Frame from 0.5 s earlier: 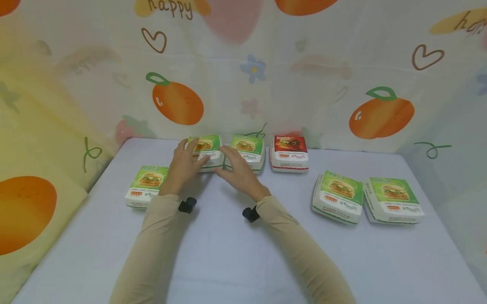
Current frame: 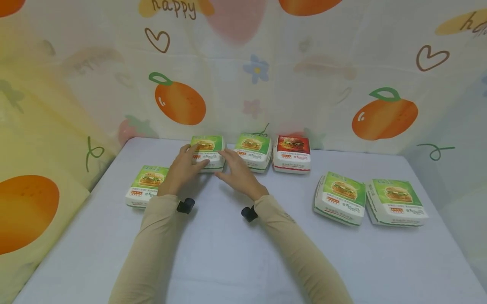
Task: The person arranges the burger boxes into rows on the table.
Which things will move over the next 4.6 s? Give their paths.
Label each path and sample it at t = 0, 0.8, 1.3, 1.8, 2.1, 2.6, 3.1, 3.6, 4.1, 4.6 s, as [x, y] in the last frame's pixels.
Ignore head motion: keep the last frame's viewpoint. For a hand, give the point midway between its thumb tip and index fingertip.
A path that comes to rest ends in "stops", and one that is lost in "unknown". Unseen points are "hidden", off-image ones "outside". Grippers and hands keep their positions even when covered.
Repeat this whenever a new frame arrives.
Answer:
right hand: [212, 162] [213, 165] [214, 168] [214, 168] [215, 169] [215, 167] [208, 170] [201, 173] [205, 172] [201, 172]

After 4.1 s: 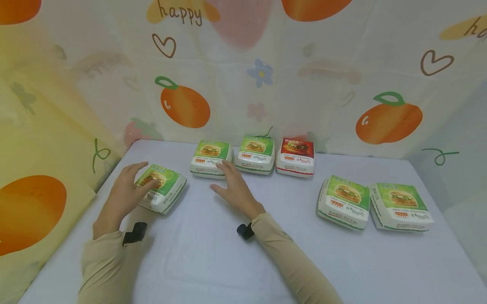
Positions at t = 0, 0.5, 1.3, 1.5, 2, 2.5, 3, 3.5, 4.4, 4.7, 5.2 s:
green and white burger box: [160, 187] [160, 187] [159, 187] [159, 187] [158, 186] [161, 188] [169, 193] [180, 198] [193, 200] stops
left hand: [149, 172] [141, 176] [140, 178] [142, 179] [142, 181] [145, 185] [153, 190] [164, 194] [177, 197] stops
right hand: [209, 174] [205, 174] [180, 190] [175, 193] [166, 200] [171, 196] [181, 199] [194, 203] [208, 207] stops

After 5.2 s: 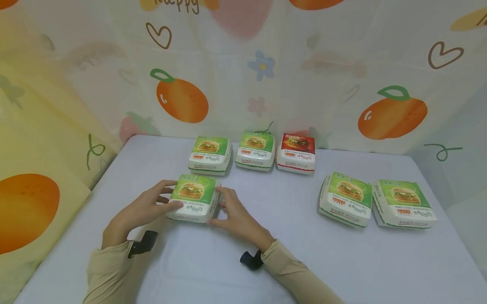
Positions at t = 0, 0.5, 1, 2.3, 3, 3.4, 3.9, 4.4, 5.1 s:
left hand: [176, 193] [175, 193] [176, 192] [172, 186] [184, 181] [205, 180] [230, 179] [244, 170] [244, 156]
right hand: [208, 203] [207, 203] [207, 203] [210, 198] [223, 188] [231, 180] [246, 173] [258, 167] [265, 162]

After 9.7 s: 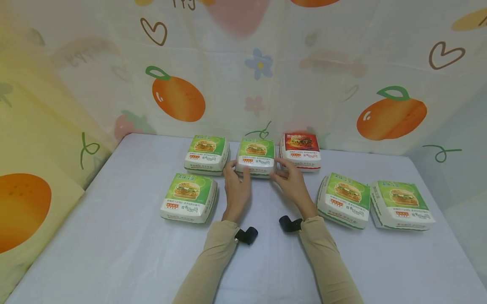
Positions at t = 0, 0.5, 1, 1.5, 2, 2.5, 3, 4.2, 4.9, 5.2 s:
left hand: [237, 164] [237, 165] [236, 162] [235, 158] [245, 156] [268, 160] [293, 174] [317, 190] [317, 196] [314, 196]
right hand: [268, 167] [267, 167] [268, 165] [270, 162] [274, 160] [283, 162] [302, 167] [349, 187] [349, 191] [345, 191]

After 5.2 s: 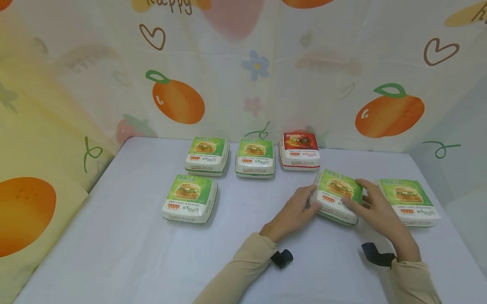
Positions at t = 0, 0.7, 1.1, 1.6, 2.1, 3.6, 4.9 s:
green and white burger box: [337, 196] [323, 199] [314, 201] [304, 203] [296, 203] [265, 204] [249, 202]
left hand: [313, 194] [299, 200] [290, 203] [281, 205] [273, 207] [244, 206] [227, 203]
right hand: [344, 189] [329, 192] [320, 193] [313, 195] [305, 197] [271, 197] [258, 196]

